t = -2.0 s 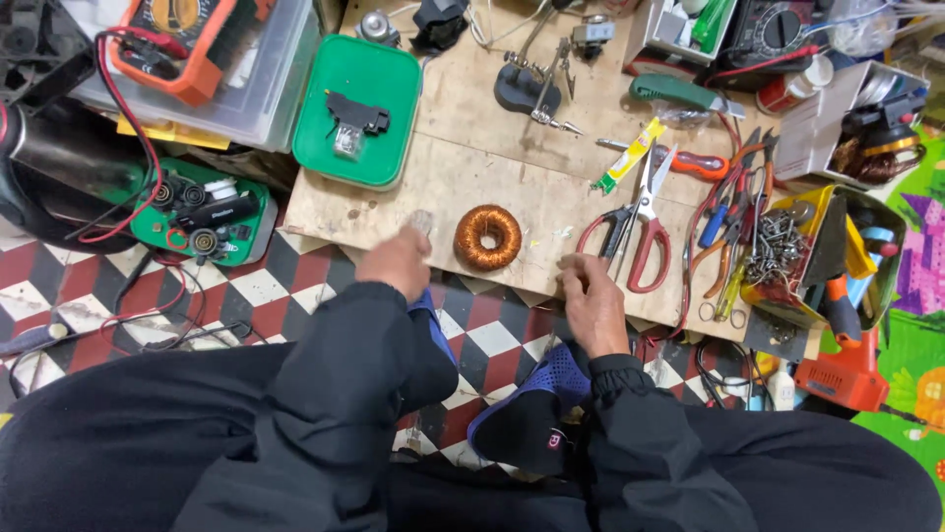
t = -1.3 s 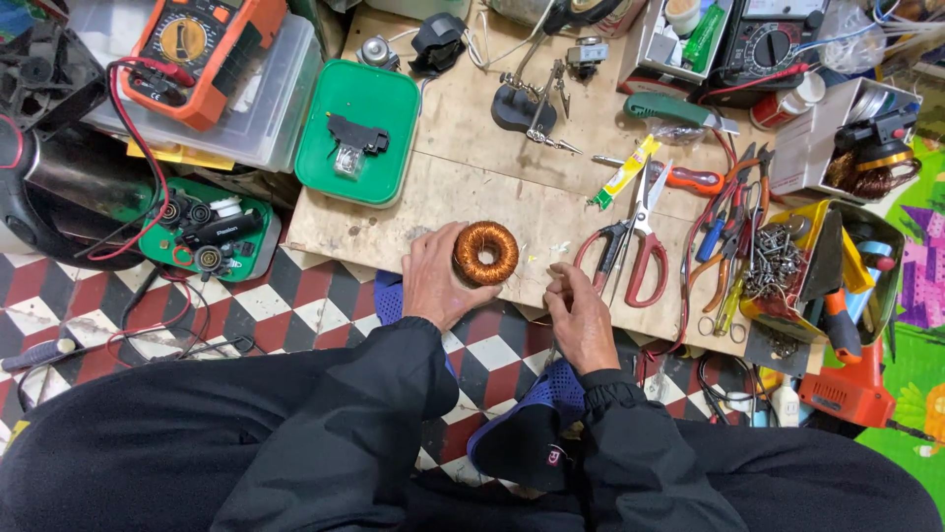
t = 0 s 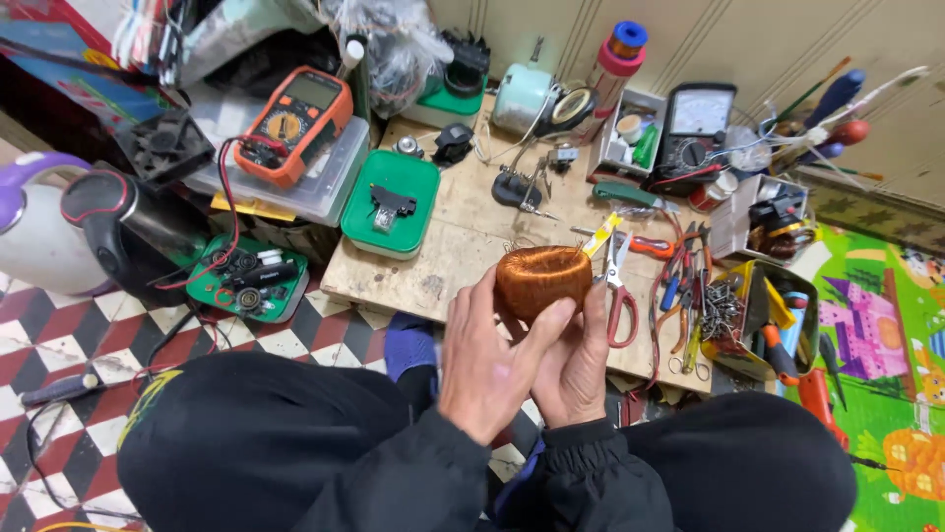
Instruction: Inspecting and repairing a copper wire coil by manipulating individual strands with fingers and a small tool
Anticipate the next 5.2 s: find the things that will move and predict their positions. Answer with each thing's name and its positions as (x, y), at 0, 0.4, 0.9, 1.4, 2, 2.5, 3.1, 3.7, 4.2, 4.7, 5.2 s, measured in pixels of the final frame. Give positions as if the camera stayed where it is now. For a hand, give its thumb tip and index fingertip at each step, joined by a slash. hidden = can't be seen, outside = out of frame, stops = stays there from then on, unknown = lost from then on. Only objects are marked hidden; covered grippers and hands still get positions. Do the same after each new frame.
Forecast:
copper wire toroidal coil: (543, 281) (568, 316) (574, 321) (566, 335) (570, 351) (574, 362) (564, 379) (559, 388) (552, 367) (549, 349) (550, 348)
left hand: (570, 313)/(501, 267) (516, 297)/(514, 277) (561, 256)/(570, 242) (532, 334)/(542, 280) (531, 340)/(549, 301) (535, 325)/(551, 295) (534, 319)/(553, 294) (532, 321)/(548, 287) (524, 307)/(537, 283) (516, 315)/(542, 276) (510, 334)/(543, 275)
right hand: (603, 285)/(567, 262) (634, 316)/(552, 297) (620, 310)/(552, 301) (611, 310)/(542, 302) (622, 312)/(545, 296) (612, 314)/(535, 307) (598, 319)/(524, 324) (595, 330)/(526, 343) (596, 321)/(525, 335) (589, 308)/(535, 324) (585, 316)/(530, 319)

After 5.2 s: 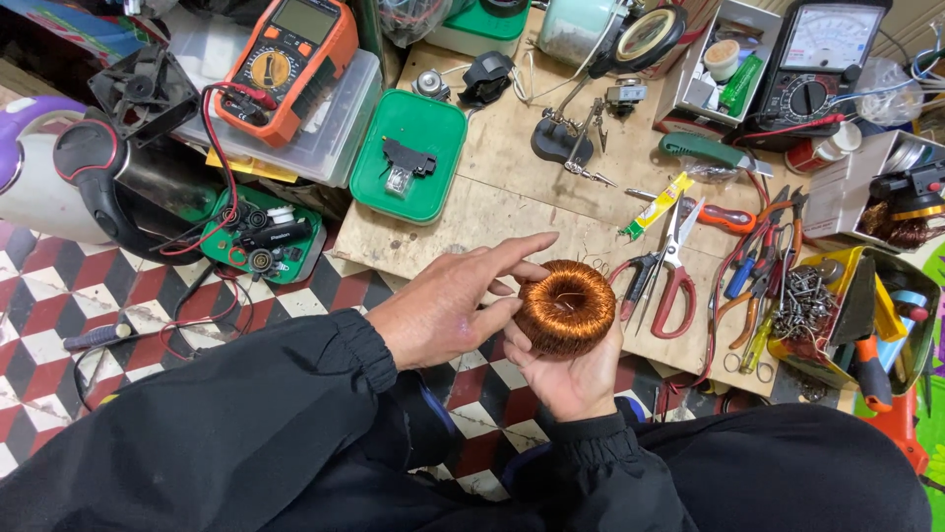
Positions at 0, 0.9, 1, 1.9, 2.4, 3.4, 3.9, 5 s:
copper wire toroidal coil: (565, 309) (565, 311) (565, 312) (585, 318) (580, 317) (573, 318) (568, 317) (560, 323)
left hand: (509, 305)/(559, 232) (528, 282)/(560, 236) (529, 282)/(561, 236) (517, 298)/(535, 249) (536, 325)/(541, 314) (518, 308)/(519, 304) (520, 317)/(525, 305) (526, 307)/(521, 305)
right hand: (612, 279)/(544, 276) (607, 291)/(529, 301) (607, 292)/(528, 302) (626, 304)/(537, 275) (629, 304)/(546, 290) (634, 297)/(540, 289) (622, 292)/(528, 287) (615, 295)/(531, 290)

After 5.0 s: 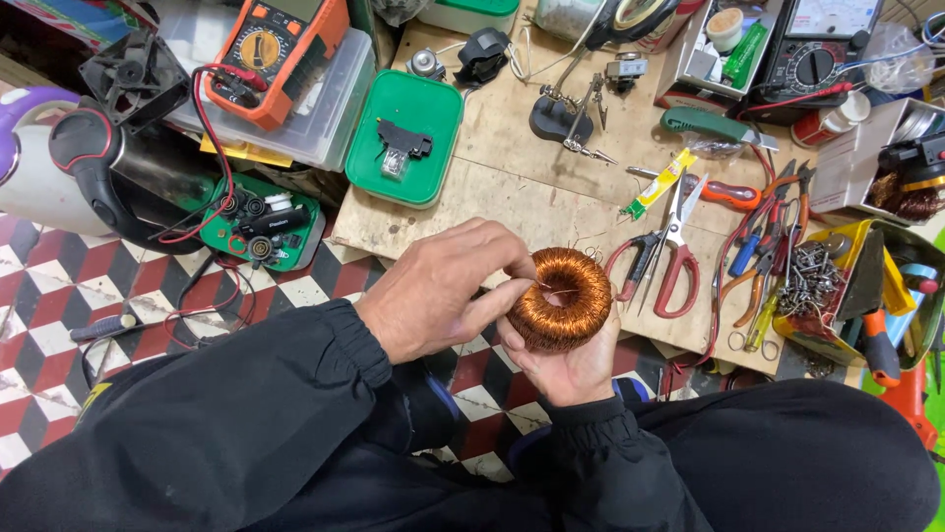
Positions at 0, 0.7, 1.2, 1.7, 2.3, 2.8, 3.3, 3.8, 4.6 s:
copper wire toroidal coil: (561, 299) (557, 302) (558, 299) (557, 303) (550, 305) (543, 306) (543, 307) (540, 302) (534, 296)
left hand: (524, 280)/(519, 277) (536, 262)/(538, 258) (502, 211)/(505, 195) (515, 290)/(519, 265) (515, 285)/(519, 272) (505, 273)/(508, 274) (494, 267)/(506, 268) (489, 268)/(497, 261) (492, 256)/(496, 265)
right hand: (617, 269)/(531, 266) (585, 276)/(507, 279) (580, 277)/(502, 268) (576, 271)/(498, 268) (575, 271)/(497, 270) (576, 272)/(498, 273) (578, 269)/(497, 275) (581, 269)/(500, 277) (577, 269)/(508, 278)

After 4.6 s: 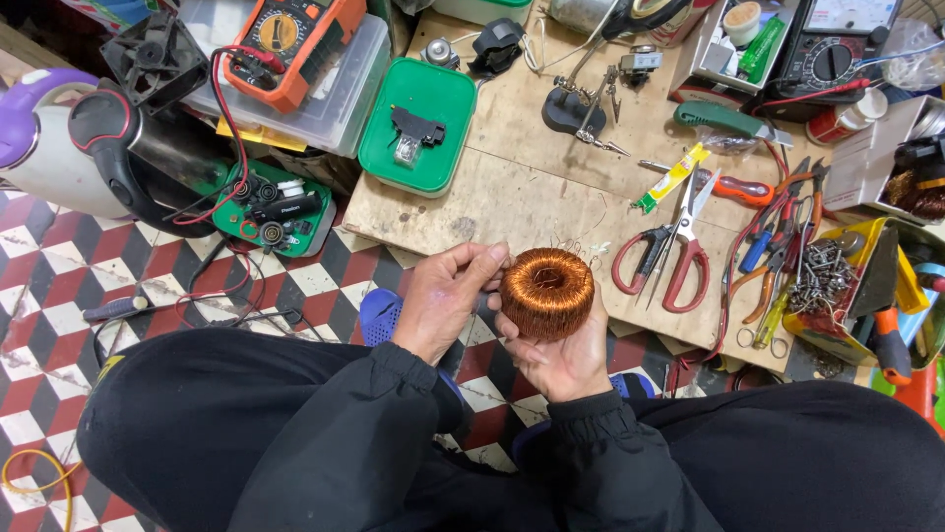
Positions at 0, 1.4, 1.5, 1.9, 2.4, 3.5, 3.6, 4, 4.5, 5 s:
copper wire toroidal coil: (546, 293) (556, 300) (557, 297) (556, 294) (563, 298) (582, 335) stops
left hand: (505, 252)/(509, 261) (514, 253)/(523, 261) (522, 257)/(525, 254) (523, 265)/(520, 252) (567, 358)/(527, 237) (576, 405)/(540, 279) (576, 409)/(544, 281) (541, 316)/(547, 288) (541, 318)/(548, 298) (529, 305)/(554, 293)
right hand: (590, 266)/(521, 274) (590, 266)/(513, 286) (600, 265)/(521, 280) (607, 267)/(534, 272) (606, 265)/(531, 279) (610, 275)/(557, 293) (617, 279)/(564, 297) (632, 298)/(577, 318) (641, 261)/(573, 292) (632, 250)/(560, 290)

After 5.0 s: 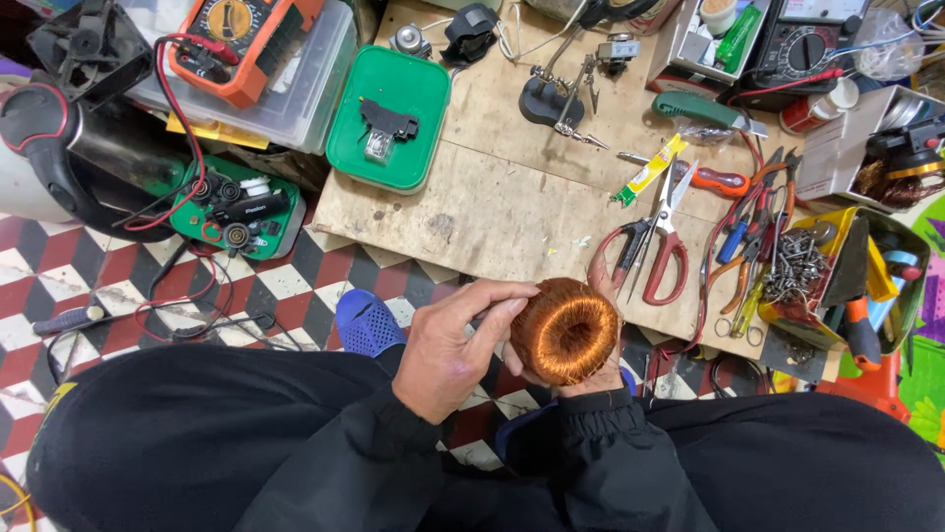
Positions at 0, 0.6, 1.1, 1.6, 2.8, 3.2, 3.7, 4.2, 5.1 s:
copper wire toroidal coil: (564, 331) (558, 288) (523, 254) (473, 247) (469, 257) (476, 261) (482, 264) (500, 277) (513, 284)
left hand: (515, 302)/(541, 289) (564, 365)/(544, 221) (549, 277)/(509, 224) (498, 268)/(446, 222) (516, 280)/(425, 223) (525, 292)/(441, 225) (528, 296)/(452, 224) (554, 299)/(491, 249) (561, 314)/(508, 258)
right hand: (616, 236)/(544, 281) (607, 230)/(549, 253) (625, 224)/(551, 281) (534, 243)/(514, 227) (542, 257)/(525, 264) (530, 263)/(527, 271) (531, 267)/(531, 272) (580, 239)/(565, 236) (560, 259)/(550, 266)

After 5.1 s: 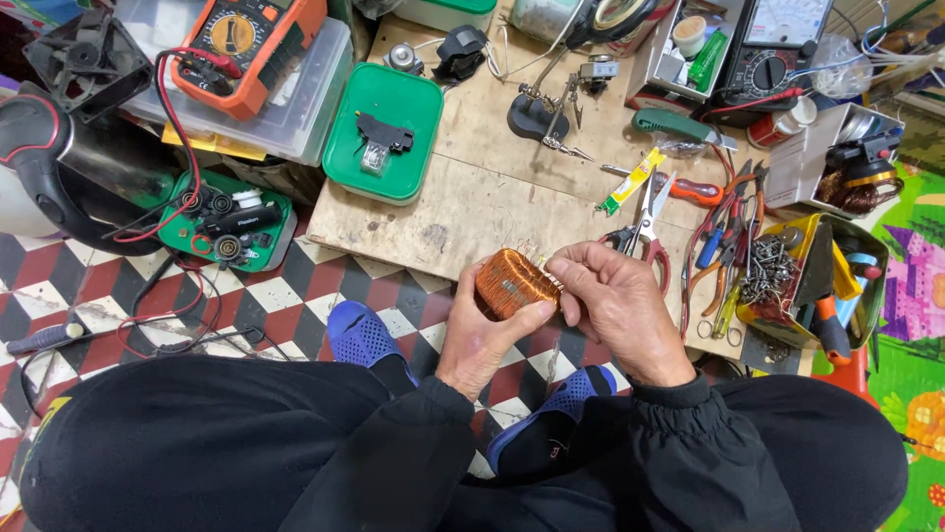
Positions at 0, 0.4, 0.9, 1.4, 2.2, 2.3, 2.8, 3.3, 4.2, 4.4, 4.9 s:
copper wire toroidal coil: (515, 287) (513, 286) (504, 282) (506, 280) (494, 271) (491, 274) (495, 279) (501, 286) stops
left hand: (564, 313)/(509, 264) (562, 316)/(495, 255) (558, 306)/(495, 258) (554, 297)/(495, 258) (513, 263)/(483, 241) (505, 255)/(477, 238) (477, 255)/(486, 244) (493, 257)/(498, 246) (519, 261)/(516, 270) (521, 259)/(517, 266) (518, 259)/(503, 255)
right hand: (562, 261)/(552, 268) (560, 264)/(553, 281) (588, 251)/(575, 255) (575, 265)/(559, 266) (551, 289)/(544, 254) (537, 294)/(532, 260) (539, 282)/(533, 268) (537, 302)/(536, 275) (550, 290)/(545, 287) (548, 289)/(543, 286) (552, 292)/(559, 282)

